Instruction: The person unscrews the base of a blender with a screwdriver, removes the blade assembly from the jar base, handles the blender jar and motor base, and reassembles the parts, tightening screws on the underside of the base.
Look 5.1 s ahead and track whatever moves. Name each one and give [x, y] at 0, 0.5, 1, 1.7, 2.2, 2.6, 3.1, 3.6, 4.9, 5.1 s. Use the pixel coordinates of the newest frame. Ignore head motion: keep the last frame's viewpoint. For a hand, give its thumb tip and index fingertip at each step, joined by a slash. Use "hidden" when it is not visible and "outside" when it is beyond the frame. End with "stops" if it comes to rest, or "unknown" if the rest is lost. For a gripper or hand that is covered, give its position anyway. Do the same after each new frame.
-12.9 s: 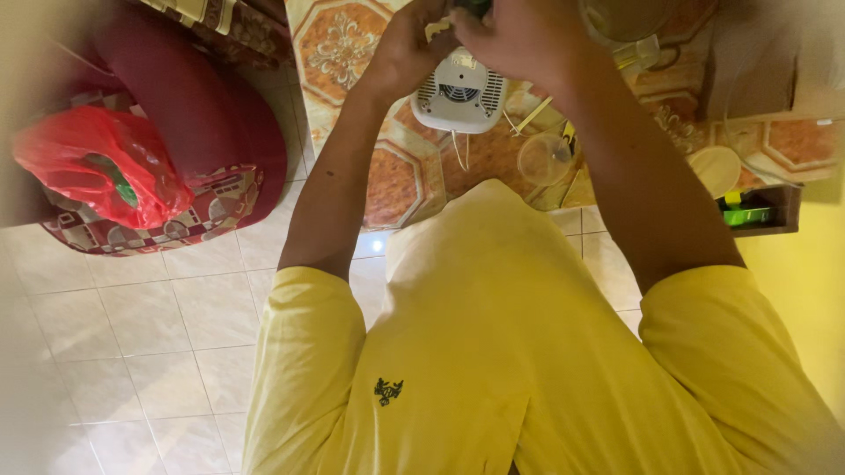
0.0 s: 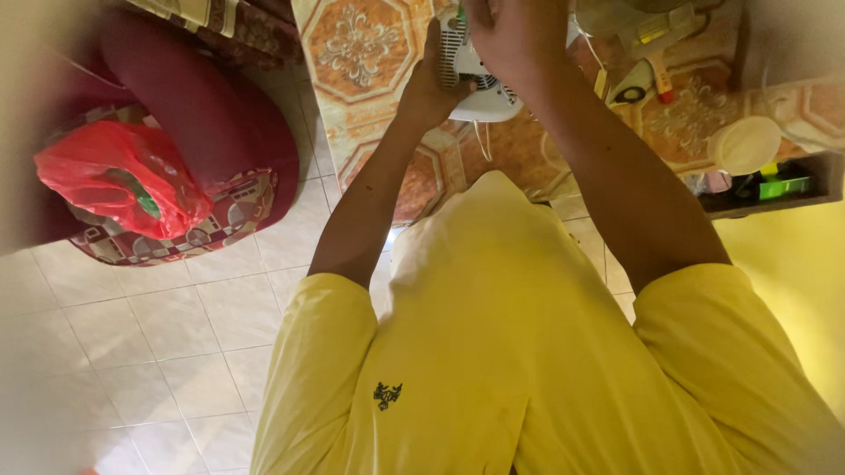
white blender motor base: [478, 77] [472, 62] [472, 56] outside outside outside outside [390, 29] [416, 68] [417, 60]
green and black screwdriver: hidden [561, 100] [537, 123] [546, 74] [566, 22] outside outside [459, 68] hidden hidden
left hand: [480, 83]/[431, 1] [418, 25]/[434, 39] [413, 13]/[454, 43] outside outside outside outside [321, 9]/outside [397, 82]/[372, 40] [393, 52]/[373, 19]

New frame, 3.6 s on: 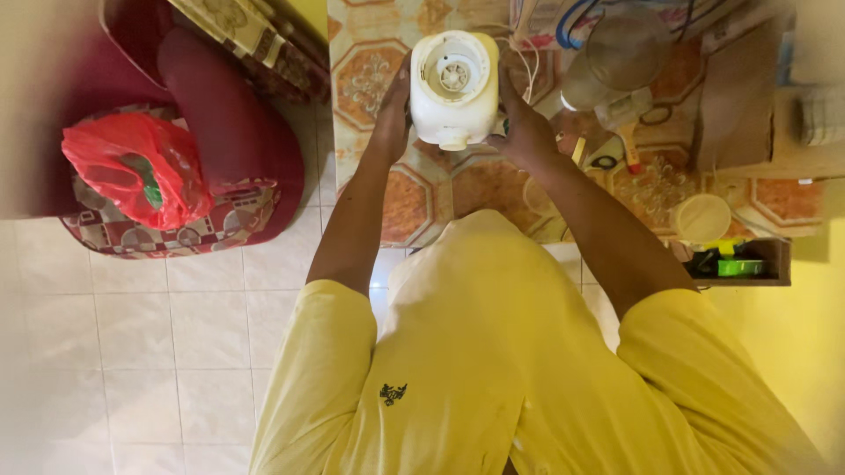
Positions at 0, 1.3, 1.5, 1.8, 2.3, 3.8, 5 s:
white blender motor base: [454, 87] [464, 122] [466, 116] [466, 104] [463, 111] [471, 110] [485, 111]
green and black screwdriver: [503, 125] hidden hidden hidden hidden hidden [493, 189]
left hand: [407, 63]/[419, 40] [448, 129]/[429, 95] [450, 106]/[434, 81] [455, 81]/[436, 65] [473, 121]/[440, 71] [463, 142]/[442, 79] [483, 102]/[463, 64]
right hand: [482, 139]/[503, 53] [474, 160]/[505, 103] [473, 151]/[503, 88] [479, 133]/[500, 75] [468, 103]/[458, 83] [480, 108]/[464, 98] [491, 146]/[504, 135]

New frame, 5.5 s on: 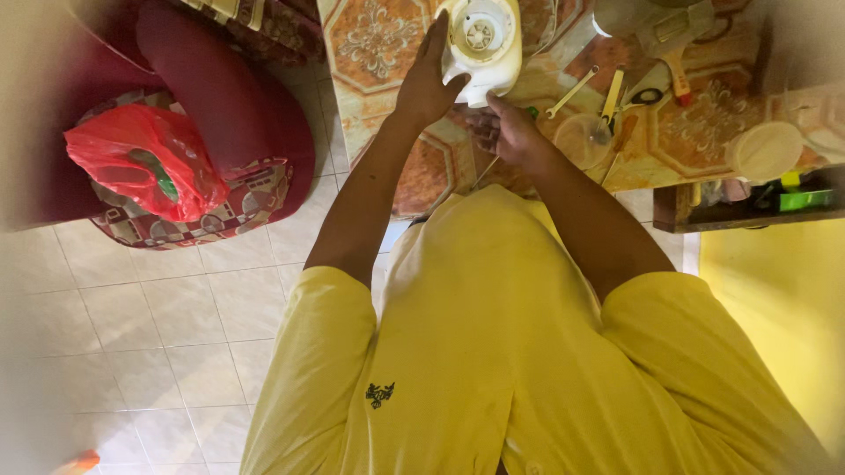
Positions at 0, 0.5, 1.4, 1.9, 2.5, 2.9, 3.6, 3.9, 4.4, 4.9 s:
white blender motor base: [483, 50] [475, 69] [460, 70] [469, 64] [468, 63] [469, 66] [465, 77] [486, 62] [521, 83] [521, 83]
clear blender jar: [650, 17] [650, 17] [650, 17] [650, 17] [650, 17] [650, 17] [625, 2] [630, 9] outside outside
white blender blade assembly: [599, 25] [599, 25] [599, 25] [599, 25] [599, 25] [599, 25] [580, 32] [605, 12] outside outside
left hand: [481, 71]/outside [464, 87]/[445, 14] [462, 92]/[431, 18] [478, 79]/outside [467, 82]/outside [469, 84]/outside [461, 90]/outside [469, 78]/outside [572, 47]/outside outside
right hand: [481, 76]/[462, 100] [468, 86]/[465, 105] [452, 90]/[453, 103] [455, 89]/[454, 103] [456, 88]/[468, 93] [471, 86]/[456, 99] [645, 23]/outside [643, 57]/[670, 29] [686, 21]/outside outside

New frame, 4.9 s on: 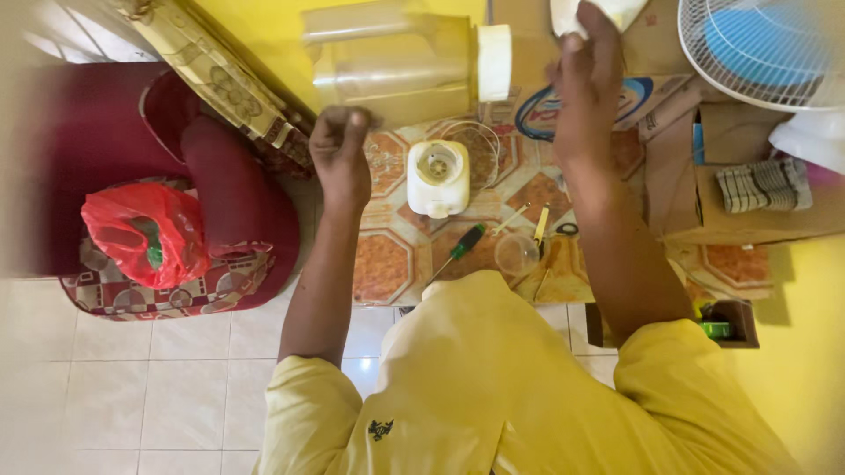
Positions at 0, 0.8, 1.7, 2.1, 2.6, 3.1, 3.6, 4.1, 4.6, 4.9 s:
clear blender jar: [393, 66] [364, 117] [371, 122] [373, 119] [375, 112] [379, 109] [382, 109] [380, 124] [351, 138] [342, 166]
white blender blade assembly: [494, 63] [447, 104] [456, 123] [458, 119] [465, 114] [468, 113] [474, 114] [536, 97] [539, 128] [529, 129]
left hand: [365, 118]/[362, 117] [309, 133]/[322, 123] [316, 136]/[330, 114] [320, 131]/[335, 111] [317, 128]/[329, 111] [324, 123]/[338, 126] [320, 121]/[333, 119] [322, 125]/[343, 124] [315, 131]/[320, 142] [370, 173]/[355, 182]
right hand: [572, 47]/[575, 7] [448, 143]/[450, 74] [455, 159]/[477, 63] [452, 151]/[487, 49] [462, 137]/[475, 44] [465, 148]/[459, 84] [480, 152]/[471, 93] [584, 114]/[530, 60] [597, 139]/[517, 67] [587, 132]/[510, 86]

